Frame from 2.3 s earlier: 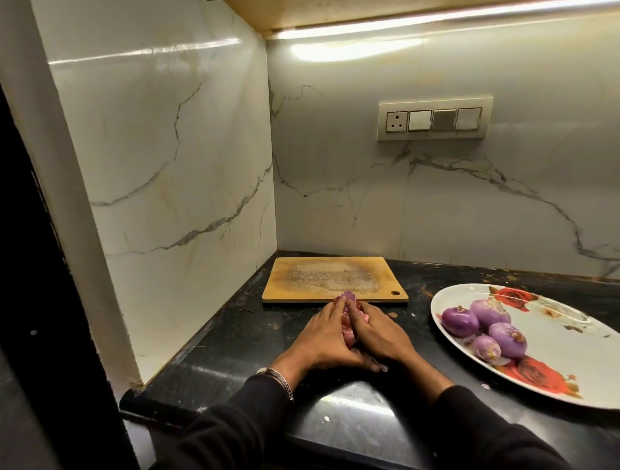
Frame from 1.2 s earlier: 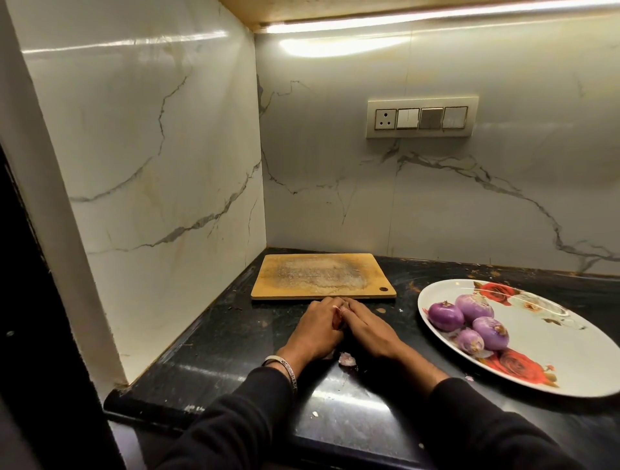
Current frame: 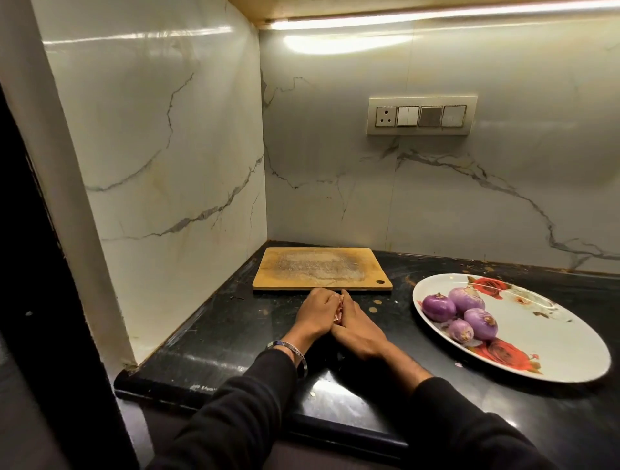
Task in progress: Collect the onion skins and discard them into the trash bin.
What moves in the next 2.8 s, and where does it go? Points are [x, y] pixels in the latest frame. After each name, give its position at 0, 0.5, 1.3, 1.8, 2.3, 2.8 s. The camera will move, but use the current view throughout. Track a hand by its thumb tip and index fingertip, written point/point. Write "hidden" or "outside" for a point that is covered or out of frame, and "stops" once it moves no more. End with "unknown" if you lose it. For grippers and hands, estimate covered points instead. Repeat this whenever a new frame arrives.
bunch of onion skins: [339, 312] [329, 309] [309, 303] [126, 415] outside outside
left hand: [335, 295]/[339, 308] [333, 292]/[338, 298] [311, 285]/[313, 273] [110, 406]/[112, 388] outside outside
right hand: [326, 315]/[341, 289] [343, 295]/[335, 296] [313, 281]/[302, 279] [115, 401]/[99, 392] outside outside

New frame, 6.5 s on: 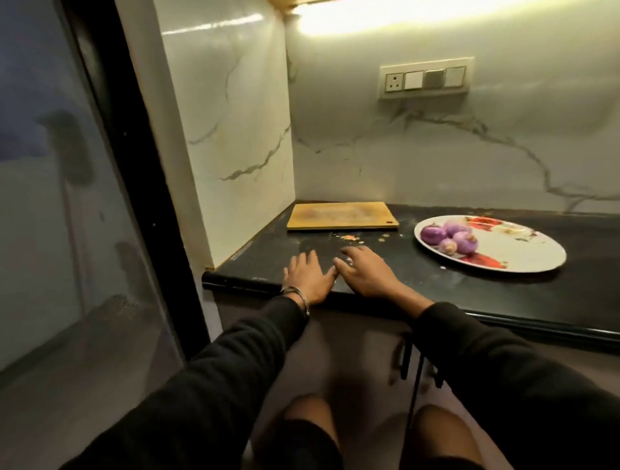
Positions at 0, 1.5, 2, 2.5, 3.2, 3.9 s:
left hand: [331, 264]/[310, 251] [323, 221]/[344, 234] [323, 223]/[344, 235] [326, 224]/[344, 234] [287, 245]/[307, 241] [143, 427]/[168, 412]
right hand: [335, 259]/[342, 250] [337, 256]/[339, 260] [363, 267]/[356, 264] [364, 265]/[359, 263] [323, 256]/[319, 258] [155, 449]/[149, 454]

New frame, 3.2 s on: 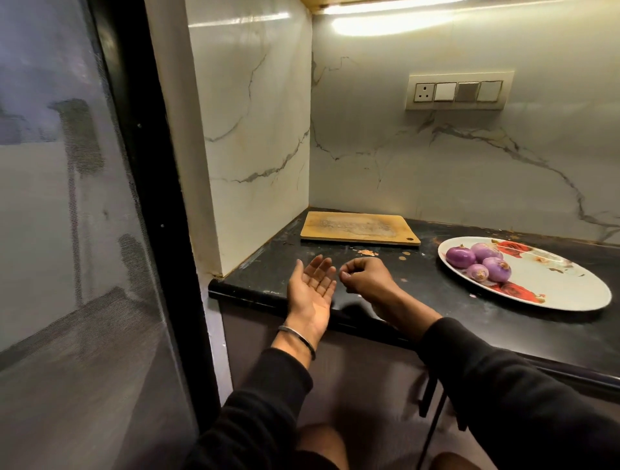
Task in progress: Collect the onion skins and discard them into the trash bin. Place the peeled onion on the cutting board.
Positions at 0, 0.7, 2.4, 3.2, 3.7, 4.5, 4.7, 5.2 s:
left hand: [304, 260]/[325, 258] [129, 455]/[158, 439] unknown
right hand: [342, 275]/[338, 277] outside unknown

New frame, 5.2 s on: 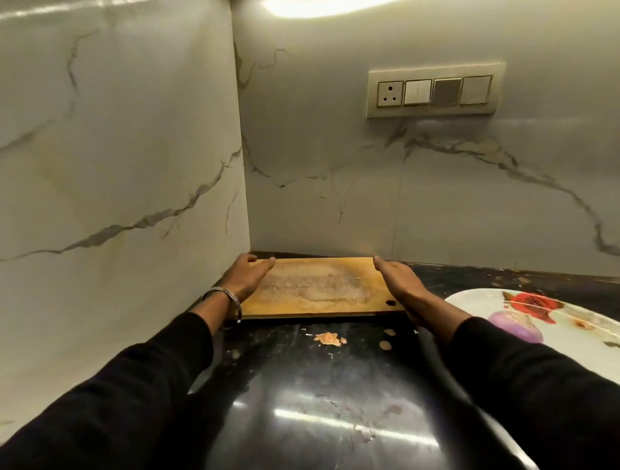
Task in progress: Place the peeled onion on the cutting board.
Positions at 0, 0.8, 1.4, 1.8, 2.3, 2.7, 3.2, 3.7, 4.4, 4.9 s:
wooden cutting board: [318, 286] [312, 288] [301, 316] [299, 375] [297, 400] [295, 410] stops
small peeled onion: [516, 377] [516, 377] [516, 377] [516, 377] [516, 377] [516, 377] [516, 377] [520, 376] [312, 338] [281, 340]
medium peeled onion: [546, 368] [546, 368] [546, 368] [546, 368] [546, 368] [546, 368] [546, 368] [545, 361] [373, 349] [319, 339]
left hand: [273, 257]/[257, 258] [255, 245]/[242, 247] [206, 270]/[202, 255] [177, 328]/[178, 296] [207, 340]/[193, 322] [399, 336]/[385, 383] [558, 398]/[518, 354] [544, 389]/[527, 353] [323, 351]/[318, 320] [293, 350]/[292, 322]
right hand: [376, 254]/[375, 266] [382, 268]/[391, 261] [395, 291]/[405, 279] [411, 340]/[413, 321] [416, 362]/[417, 340] [489, 371]/[495, 389] [560, 400]/[550, 345] [544, 385]/[540, 341] [373, 379]/[364, 330] [312, 361]/[311, 319]

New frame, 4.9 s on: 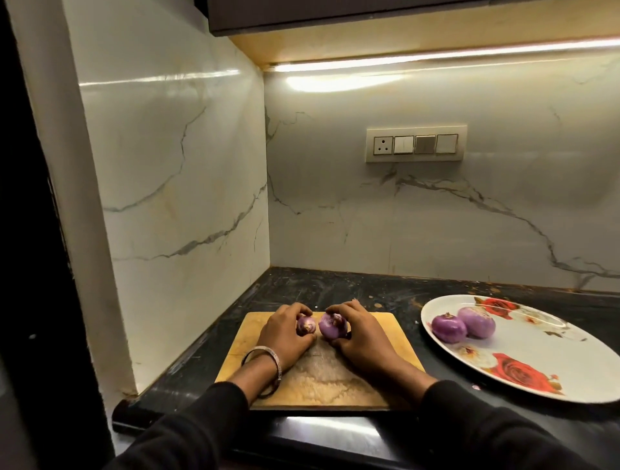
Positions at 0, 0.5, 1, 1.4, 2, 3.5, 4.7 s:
dark purple peeled onion: [449, 328] [449, 328] [449, 328] [449, 328] [449, 328] [450, 323] [302, 347]
large pale peeled onion: [477, 322] [477, 322] [477, 322] [477, 322] [477, 322] [478, 318] [340, 349]
left hand: [314, 333]/[313, 313] [322, 338]/[316, 309] [319, 336]/[314, 309] [317, 336]/[313, 310] [330, 335]/[315, 294] [463, 331]/[439, 314] [313, 362]/[297, 331]
right hand: [328, 340]/[327, 310] [326, 338]/[331, 303] [323, 338]/[329, 310] [319, 342]/[329, 304] [344, 333]/[355, 301] [469, 324]/[482, 301] [327, 366]/[339, 326]

